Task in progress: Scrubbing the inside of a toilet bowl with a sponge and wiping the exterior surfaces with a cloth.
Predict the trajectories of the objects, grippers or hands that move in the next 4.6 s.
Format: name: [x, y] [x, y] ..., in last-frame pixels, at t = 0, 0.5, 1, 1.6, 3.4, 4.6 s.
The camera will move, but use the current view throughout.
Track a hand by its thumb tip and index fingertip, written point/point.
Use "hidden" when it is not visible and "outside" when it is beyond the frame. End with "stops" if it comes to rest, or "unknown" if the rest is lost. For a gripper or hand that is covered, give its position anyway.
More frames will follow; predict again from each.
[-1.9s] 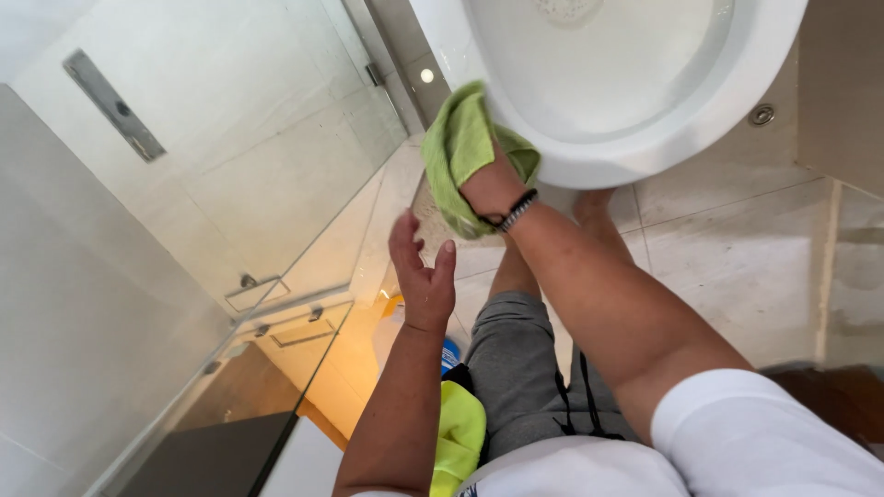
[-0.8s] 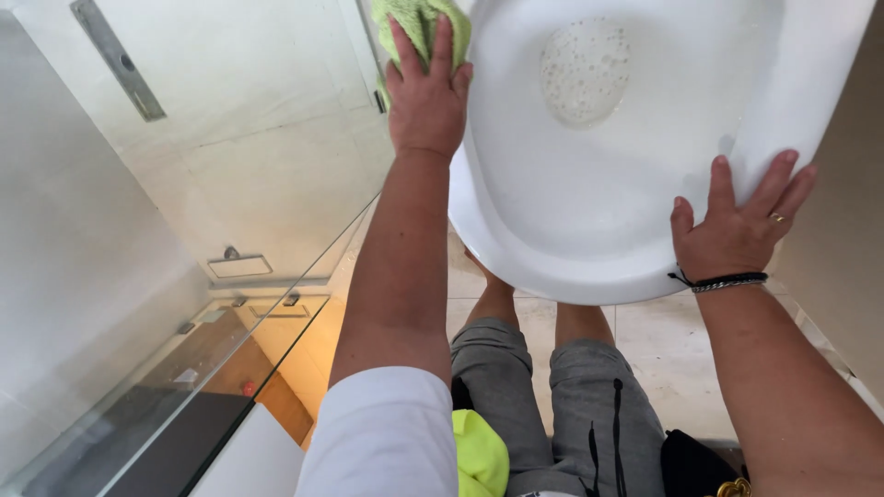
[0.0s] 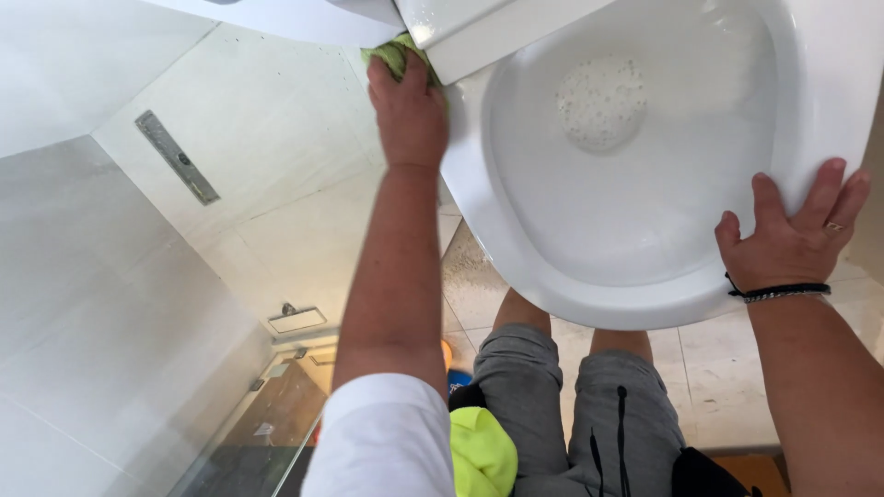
light green cleaning cloth: [398, 55] [407, 72] [401, 60] [437, 95] hidden [565, 263]
left hand: [428, 87]/[413, 53] [425, 85]/[395, 64] [395, 40]/[373, 31] [454, 108]/[433, 91] unknown
right hand: [747, 235]/[770, 206] [739, 233]/[760, 210] [751, 235]/[766, 208] [759, 229]/[772, 205] [730, 224]/[742, 202] [629, 263]/[583, 246]

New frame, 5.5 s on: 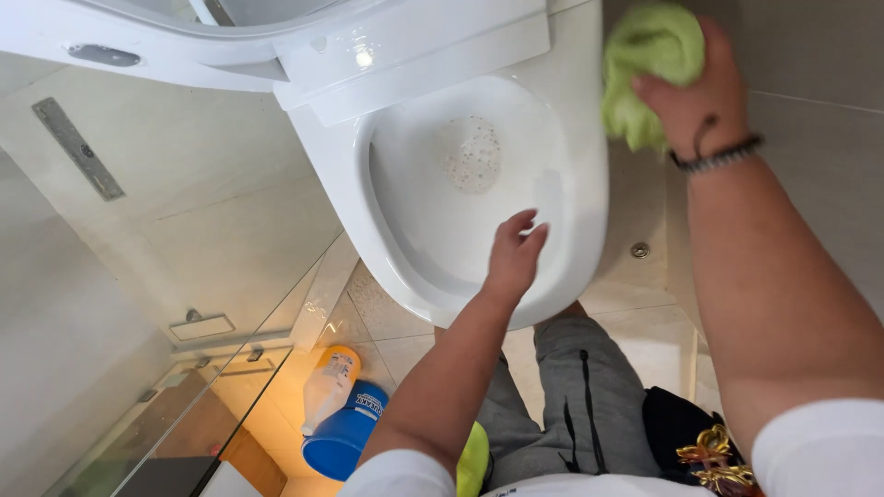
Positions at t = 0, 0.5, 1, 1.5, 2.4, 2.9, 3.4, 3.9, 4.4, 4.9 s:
light green cleaning cloth: [649, 66] [566, 75] [573, 80] [554, 83] [546, 322] [536, 323] [534, 318] [557, 319] [713, 434] [701, 491]
left hand: [545, 225]/[533, 211] [449, 258]/[448, 244] [428, 272]/[430, 257] [379, 290]/[381, 275] [234, 42]/[234, 16] [197, 21]/[211, 21] [269, 148]/[242, 132] [336, 350]/[327, 325] [283, 458]/[275, 432] outside
right hand: [630, 84]/[654, 37] [570, 107]/[572, 70] [551, 124]/[558, 92] [531, 129]/[551, 90] [542, 314]/[544, 297] [534, 315]/[553, 298] [532, 310]/[550, 292] [554, 315]/[555, 289] [712, 438]/[725, 404] [701, 488]/[704, 470]

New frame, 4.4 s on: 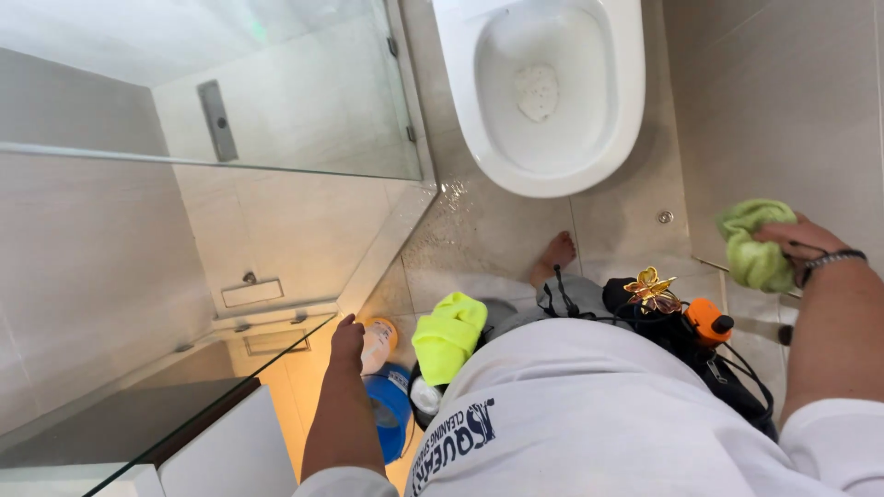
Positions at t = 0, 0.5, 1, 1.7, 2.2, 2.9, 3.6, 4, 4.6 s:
light green cleaning cloth: [757, 243] [757, 295] [783, 281] [883, 172] [823, 87] [860, 77] outside [874, 77] [866, 80]
left hand: [362, 328]/[353, 314] [307, 431]/[299, 415] [308, 427]/[302, 412] [359, 404]/[349, 392] [405, 456]/[391, 448] [407, 448]/[392, 438] stops
right hand: [756, 233]/[762, 223] [756, 281]/[755, 274] [801, 264]/[797, 248] [881, 180]/[870, 146] [835, 94]/[845, 37] [870, 86]/[869, 37] outside/[875, 38] [879, 87]/[856, 45] [863, 88]/[865, 40]

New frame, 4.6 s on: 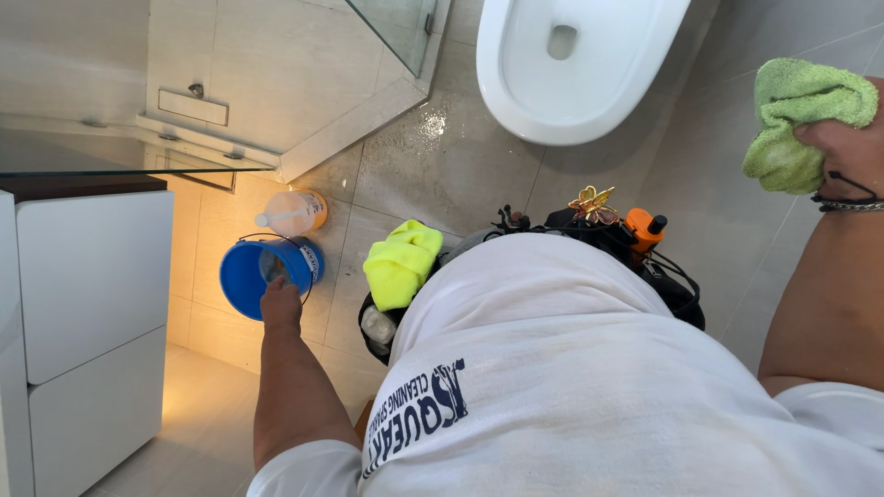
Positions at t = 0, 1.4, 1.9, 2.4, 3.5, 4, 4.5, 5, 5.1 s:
light green cleaning cloth: [804, 121] hidden hidden [715, 249] [798, 117] [780, 143] [666, 199] [645, 233] [648, 234]
left hand: [292, 289]/[281, 278] [243, 264]/[243, 252] [252, 268]/[253, 256] [252, 259]/[251, 248] [309, 253]/[298, 240] [294, 257]/[286, 244] [236, 291]/[230, 278] [210, 279]/[207, 264] [209, 277]/[207, 263]

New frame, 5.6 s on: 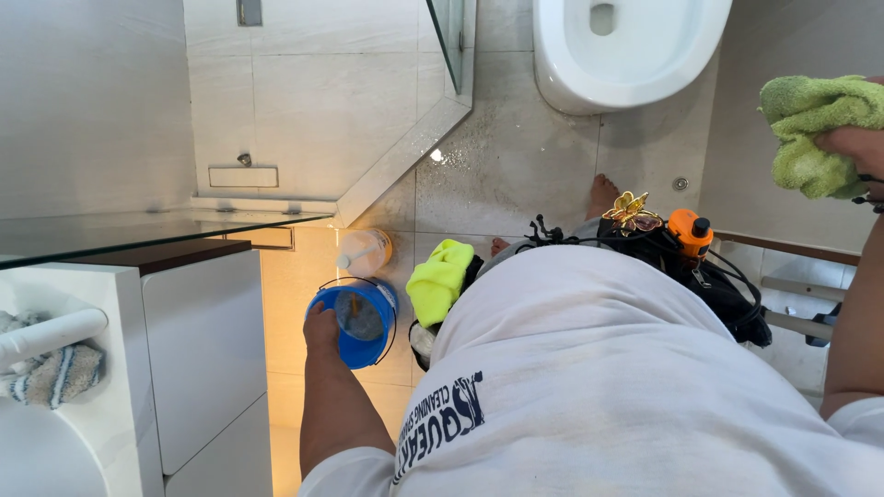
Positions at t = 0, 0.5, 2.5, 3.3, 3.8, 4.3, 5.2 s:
light green cleaning cloth: [818, 133] [799, 127] [859, 143] outside outside [464, 85] [38, 478]
right hand: [813, 139]/[813, 118] [798, 131]/[807, 103] [863, 150]/outside outside unknown

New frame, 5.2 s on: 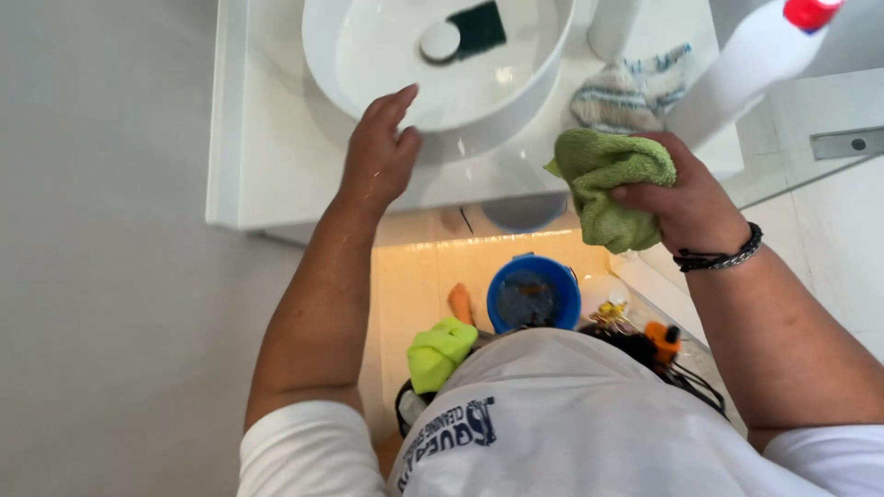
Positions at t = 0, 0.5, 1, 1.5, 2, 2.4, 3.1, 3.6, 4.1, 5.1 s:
light green cleaning cloth: [610, 184] [551, 184] [570, 182] [414, 59] [383, 18] [392, 33] outside [393, 9] [422, 35] [418, 33]
left hand: [413, 134]/[417, 89] outside outside outside outside/[380, 3] outside [438, 45]/[432, 13] outside [395, 9]/[418, 16] [390, 1]/outside
right hand: [625, 194]/[627, 144] [557, 194]/[571, 153] [564, 197]/[589, 158] [406, 51]/[434, 23] outside [428, 50]/[451, 31] outside outside [433, 6]/[445, 4] outside

